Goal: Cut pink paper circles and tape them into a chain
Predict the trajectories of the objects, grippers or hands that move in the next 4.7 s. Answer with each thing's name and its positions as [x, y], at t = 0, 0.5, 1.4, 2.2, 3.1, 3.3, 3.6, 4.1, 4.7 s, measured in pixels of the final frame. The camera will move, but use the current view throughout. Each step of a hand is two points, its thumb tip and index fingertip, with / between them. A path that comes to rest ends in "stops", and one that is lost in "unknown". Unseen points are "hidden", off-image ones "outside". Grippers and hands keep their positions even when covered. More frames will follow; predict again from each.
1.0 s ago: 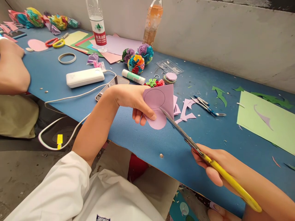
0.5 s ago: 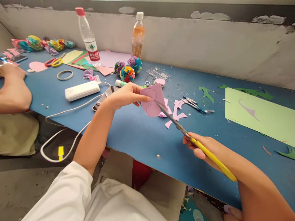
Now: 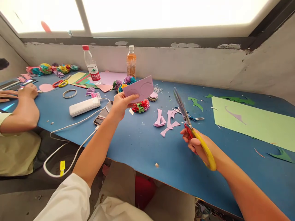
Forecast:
yellow and red handled scissors: hidden [182, 137] [181, 138] [189, 134] [202, 129] [206, 128] [212, 130] [212, 130] [187, 145]
folded pink paper with drawn circles: [140, 90] [147, 91] [153, 111] [157, 121] [167, 130] [164, 139] [167, 131] [171, 120] [147, 92]
left hand: [141, 95]/[138, 93] [150, 98]/[146, 95] [161, 113]/[158, 115] [161, 121]/[159, 125] [168, 130]/[165, 130] [167, 137]/[162, 139] [174, 130]/[169, 127] [174, 128]/[169, 131] [152, 101]/[149, 106]

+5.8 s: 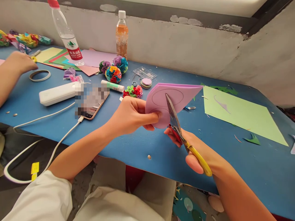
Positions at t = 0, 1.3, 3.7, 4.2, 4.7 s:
folded pink paper with drawn circles: [169, 103] [175, 90] [184, 106] [186, 116] [180, 121]
left hand: [162, 114]/[158, 118] [165, 106]/[159, 114] [165, 104]/[156, 116] [167, 116]/[155, 129] [159, 119]/[150, 127]

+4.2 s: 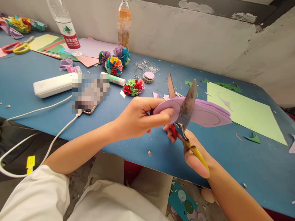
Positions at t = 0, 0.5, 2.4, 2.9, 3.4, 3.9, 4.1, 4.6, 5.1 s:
yellow and red handled scissors: [183, 134] [184, 138] [181, 138] [181, 139] [181, 139] [193, 116] [192, 112] [189, 114] [188, 114]
folded pink paper with drawn circles: [196, 112] [188, 117] hidden hidden hidden [145, 115] [145, 115] [145, 115] [148, 116]
pink paper circle: hidden hidden [150, 121] [148, 122] [148, 121] [142, 104] [124, 102] [125, 102] [119, 101]
left hand: [174, 111]/[160, 125] [164, 115]/[155, 124] [149, 122]/[141, 127] [148, 123]/[142, 128] [149, 123]/[141, 127] [141, 108]/[132, 110] [124, 106]/[120, 106] [121, 103]/[119, 99] [144, 122]/[144, 109]
right hand: [202, 165]/[163, 130] [209, 164]/[171, 140] [197, 166]/[175, 144] [178, 162]/[177, 146] [181, 140]/[176, 147] [185, 123]/[182, 125] [185, 116]/[184, 120] [180, 116]/[184, 122] [177, 115]/[183, 122]

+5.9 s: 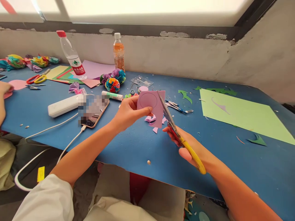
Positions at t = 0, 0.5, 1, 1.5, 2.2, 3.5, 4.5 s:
yellow and red handled scissors: [178, 135] [181, 128] [177, 132] [175, 133] [173, 139] stops
folded pink paper with drawn circles: [152, 107] [147, 102] [138, 86] [143, 99] [138, 101] [147, 113] [140, 110]
left hand: [154, 108]/[152, 104] [148, 97]/[147, 102] [141, 91]/[140, 91] [157, 106]/[153, 107] [154, 106]/[150, 110] [165, 117]/[159, 118] [156, 106]/[152, 107]
right hand: [174, 132]/[163, 132] [191, 140]/[168, 130] [197, 149]/[165, 136] [173, 139]/[163, 134] [185, 164]/[160, 137] [166, 125]/[163, 142] [162, 131]/[167, 143]

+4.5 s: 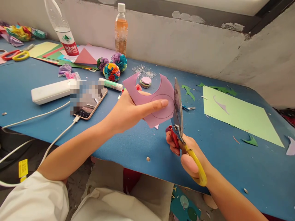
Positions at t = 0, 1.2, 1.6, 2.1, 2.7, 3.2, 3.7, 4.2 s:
yellow and red handled scissors: [181, 139] [174, 141] [179, 138] [182, 138] [183, 140] [181, 140] [177, 140] [181, 136]
folded pink paper with drawn circles: [153, 103] hidden [151, 90] [162, 96] [162, 97] [158, 96] [154, 97] [156, 86]
right hand: [168, 128]/[169, 140] [165, 146]/[168, 148] [169, 134]/[166, 142] [203, 171]/[161, 130] [177, 156]/[162, 136] [168, 143]/[164, 141] [168, 133]/[166, 144] [178, 135]/[164, 134]

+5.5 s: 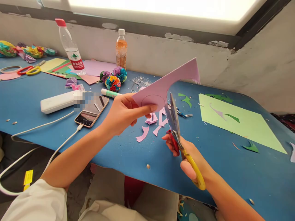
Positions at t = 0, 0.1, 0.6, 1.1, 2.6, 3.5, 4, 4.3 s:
yellow and red handled scissors: [178, 142] [178, 144] [178, 147] [177, 148] [178, 145] [171, 146] [176, 145] [175, 149]
folded pink paper with drawn circles: [160, 89] [160, 90] [165, 103] [163, 104] [164, 112] [152, 115] [162, 107] [161, 110]
left hand: [159, 106]/[154, 105] [159, 105]/[154, 106] [166, 121]/[158, 124] [166, 121]/[160, 123] [163, 121]/[159, 126] [146, 123]/[140, 121] [164, 109]/[157, 115] [164, 112]/[153, 126]
right hand: [170, 141]/[164, 141] [166, 147]/[163, 142] [169, 150]/[159, 144] [170, 146]/[160, 148] [166, 145]/[166, 148] [161, 150]/[169, 155] [178, 156]/[167, 155] [167, 151]/[160, 152]

